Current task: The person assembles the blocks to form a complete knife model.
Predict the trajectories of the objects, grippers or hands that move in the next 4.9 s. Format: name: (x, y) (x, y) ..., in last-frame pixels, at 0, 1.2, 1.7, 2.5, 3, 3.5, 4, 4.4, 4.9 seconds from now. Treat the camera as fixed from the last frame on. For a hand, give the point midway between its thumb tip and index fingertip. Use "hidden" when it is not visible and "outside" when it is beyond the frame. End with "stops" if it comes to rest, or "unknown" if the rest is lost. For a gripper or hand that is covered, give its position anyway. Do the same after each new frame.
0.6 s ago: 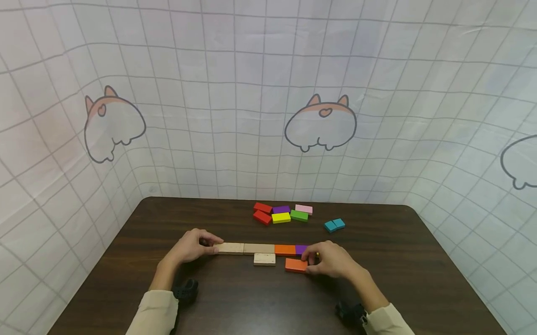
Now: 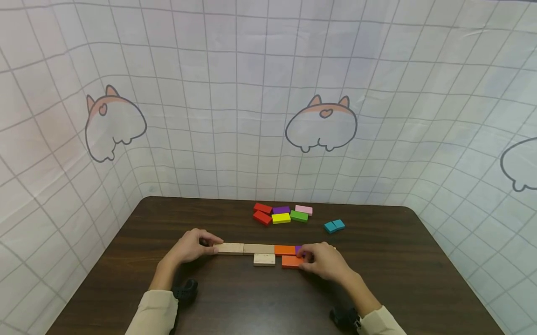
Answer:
green block: (299, 216) (299, 216) (299, 216) (299, 216) (299, 216) (301, 218) (305, 219) (311, 237) (318, 259)
right hand: (296, 258) (291, 257) (298, 245) (304, 213) (301, 213) (300, 216) (304, 218) (310, 235) (318, 256)

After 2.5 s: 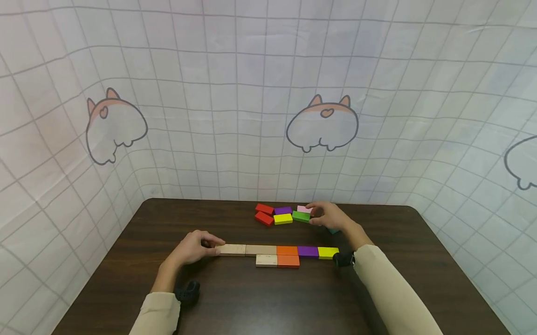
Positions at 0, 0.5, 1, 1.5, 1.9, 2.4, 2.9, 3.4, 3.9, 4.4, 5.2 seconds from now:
green block: (301, 217) (301, 217) (303, 218) (307, 220) (313, 237) (320, 260) (316, 263) (314, 264) (314, 264) stops
right hand: (306, 213) (303, 214) (302, 216) (306, 219) (313, 235) (320, 257) (316, 260) (315, 260) (316, 260) (312, 258) (312, 258)

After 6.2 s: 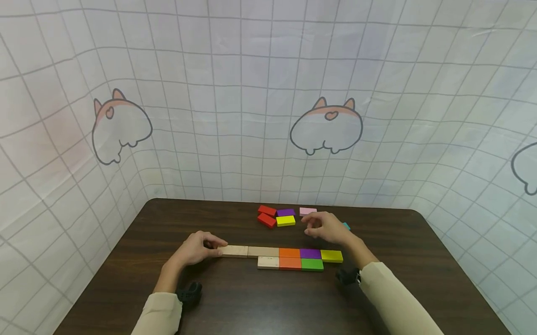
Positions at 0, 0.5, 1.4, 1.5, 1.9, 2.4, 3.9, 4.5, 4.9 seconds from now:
yellow block: (285, 221) (285, 221) (286, 225) (286, 226) (286, 229) (282, 235) (278, 281) (275, 278) (272, 275)
right hand: (302, 226) (291, 220) (289, 223) (290, 224) (290, 226) (286, 231) (283, 276) (281, 273) (278, 270)

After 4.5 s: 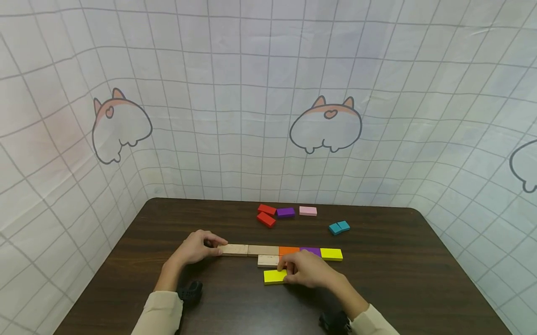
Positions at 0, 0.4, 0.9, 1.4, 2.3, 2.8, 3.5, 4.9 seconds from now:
pink block: (308, 211) (308, 211) (308, 211) (308, 211) (308, 211) (308, 211) (308, 211) (313, 227)
right hand: (281, 271) (278, 268) (275, 269) (275, 268) (298, 227) (314, 211) (310, 209) (314, 228)

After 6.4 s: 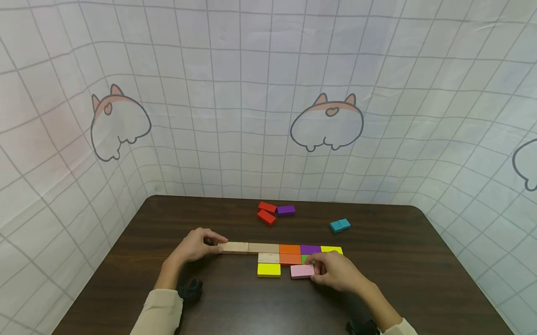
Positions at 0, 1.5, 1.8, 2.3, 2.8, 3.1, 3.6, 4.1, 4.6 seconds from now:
purple block: (286, 210) (286, 210) (286, 210) (286, 210) (286, 210) (286, 210) (286, 213) (291, 219) (311, 235)
right hand: (307, 268) (295, 267) (297, 260) (294, 223) (291, 211) (289, 210) (290, 213) (295, 217) (313, 235)

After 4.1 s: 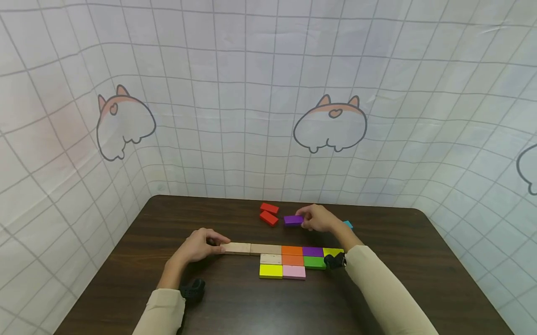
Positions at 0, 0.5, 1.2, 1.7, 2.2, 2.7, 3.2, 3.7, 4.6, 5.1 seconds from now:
purple block: (294, 221) (313, 236) (326, 265) (326, 273) (325, 274) (319, 273) stops
right hand: (297, 219) (315, 236) (328, 262) (329, 271) (330, 271) (325, 268) (322, 269) (323, 268) (283, 220) (274, 217)

